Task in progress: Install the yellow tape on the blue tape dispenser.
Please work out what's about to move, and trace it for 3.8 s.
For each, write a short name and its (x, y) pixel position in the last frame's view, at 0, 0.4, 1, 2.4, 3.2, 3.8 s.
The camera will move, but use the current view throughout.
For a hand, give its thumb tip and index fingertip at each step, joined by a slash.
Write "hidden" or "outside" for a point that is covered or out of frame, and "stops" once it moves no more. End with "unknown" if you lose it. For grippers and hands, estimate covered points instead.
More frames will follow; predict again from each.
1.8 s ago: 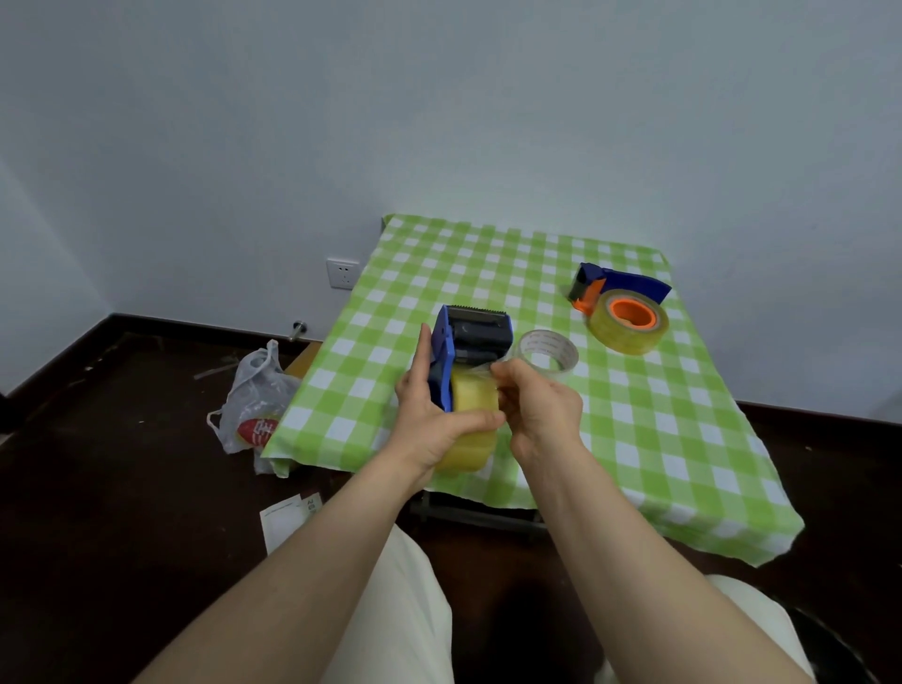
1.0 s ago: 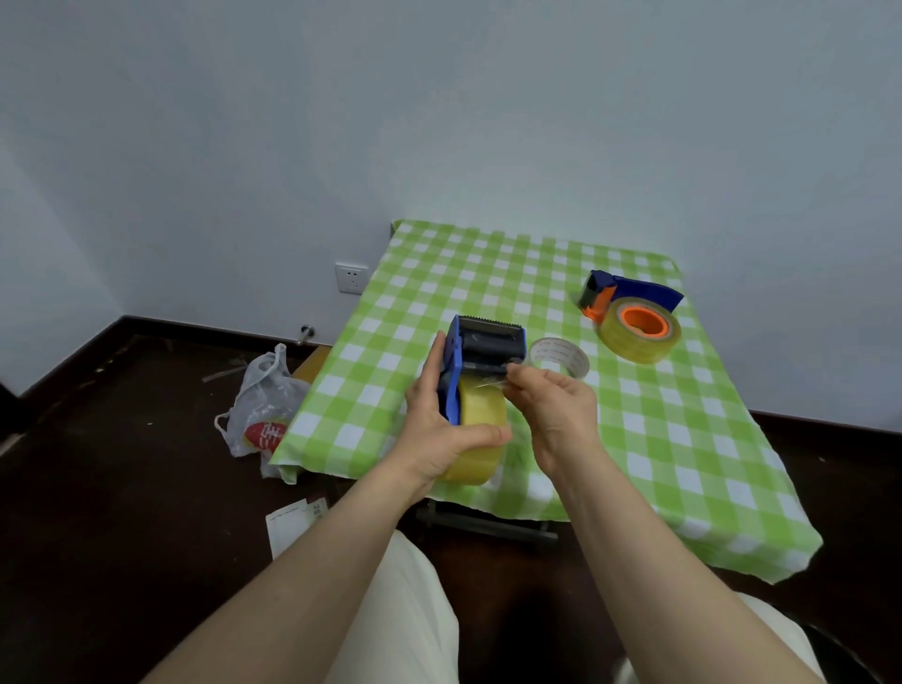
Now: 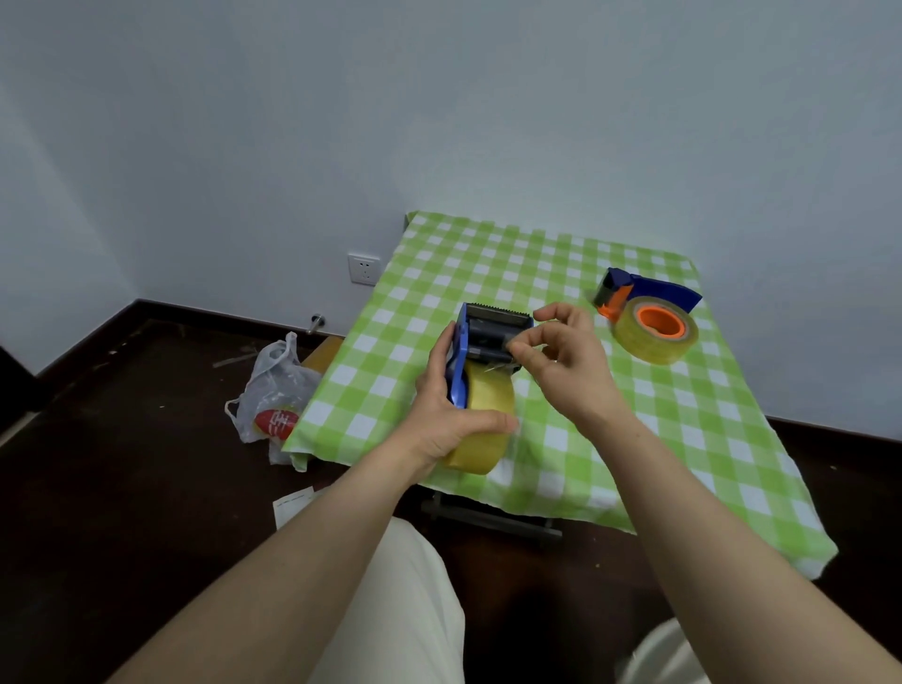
blue tape dispenser with yellow tape roll: (483, 385) (486, 385) (483, 379) (483, 372) (481, 361) (485, 361)
left hand: (528, 430)/(466, 322) (530, 429)/(466, 324) (521, 397)/(473, 317) (523, 410)/(463, 330) (489, 343)/(475, 379) (491, 346)/(471, 375)
right hand: (509, 344)/(511, 355) (503, 343)/(514, 349) (492, 309)/(495, 321) (491, 294)/(495, 306) (517, 277)/(521, 300) (535, 255)/(540, 278)

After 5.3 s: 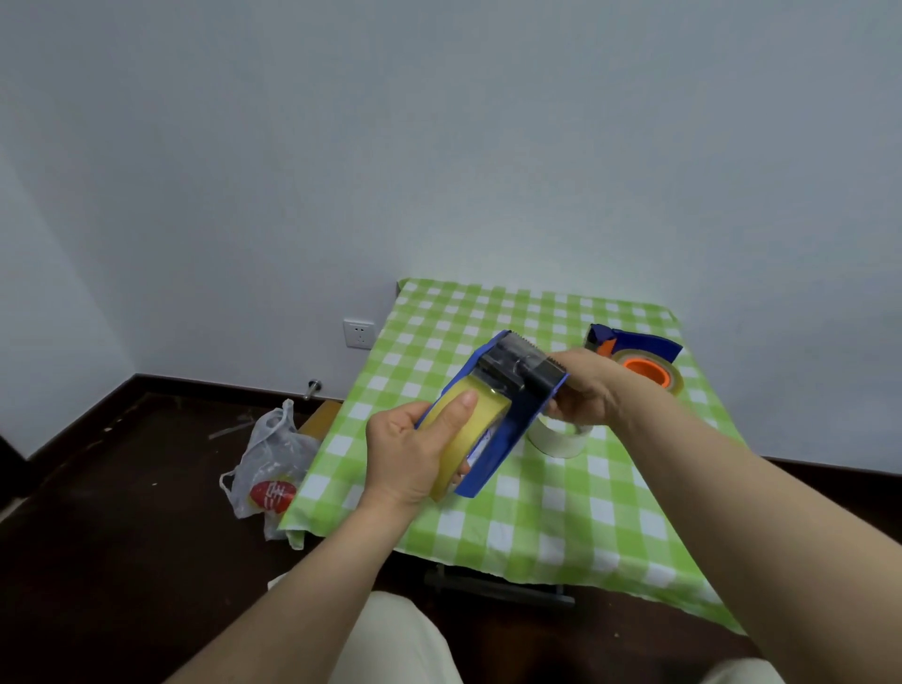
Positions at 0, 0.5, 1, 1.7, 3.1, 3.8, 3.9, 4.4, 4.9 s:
blue tape dispenser with yellow tape roll: (486, 412) (485, 409) (490, 407) (490, 408) (511, 408) (517, 373) (507, 355) (495, 325) (507, 332)
left hand: (468, 394)/(458, 438) (469, 397)/(453, 446) (477, 386)/(460, 438) (480, 386)/(459, 434) (485, 372)/(507, 391) (516, 330)/(512, 353) (512, 313)/(504, 338) (521, 299)/(473, 310) (536, 348)/(481, 305)
right hand: (519, 381)/(528, 378) (535, 306)/(527, 326) (529, 311)/(525, 354) (512, 317)/(514, 354) (498, 431)/(517, 402) (576, 391)/(573, 379) (609, 389)/(598, 371) (647, 354)/(646, 329) (642, 366)/(653, 356)

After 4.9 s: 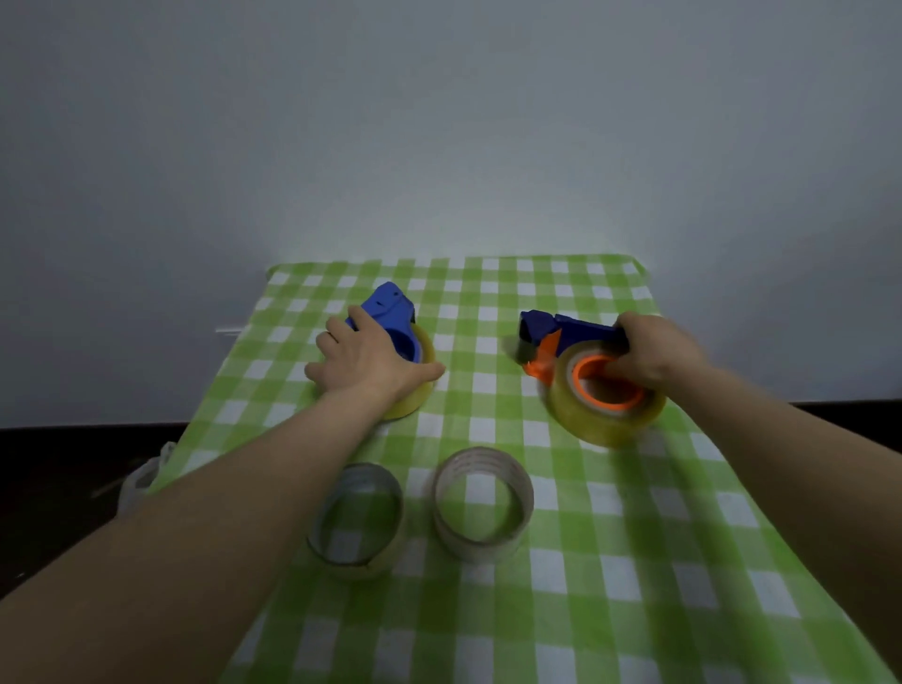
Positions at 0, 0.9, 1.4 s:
blue tape dispenser with yellow tape roll: (390, 350) (385, 355) (376, 367)
navy and orange tape dispenser with tape roll: (595, 377) (486, 357) (485, 367)
left hand: (442, 365)/(351, 307) (416, 402)/(337, 316) (350, 489)/(326, 497)
right hand: (602, 363)/(616, 345) (515, 355)/(527, 361) (477, 467)/(523, 473)

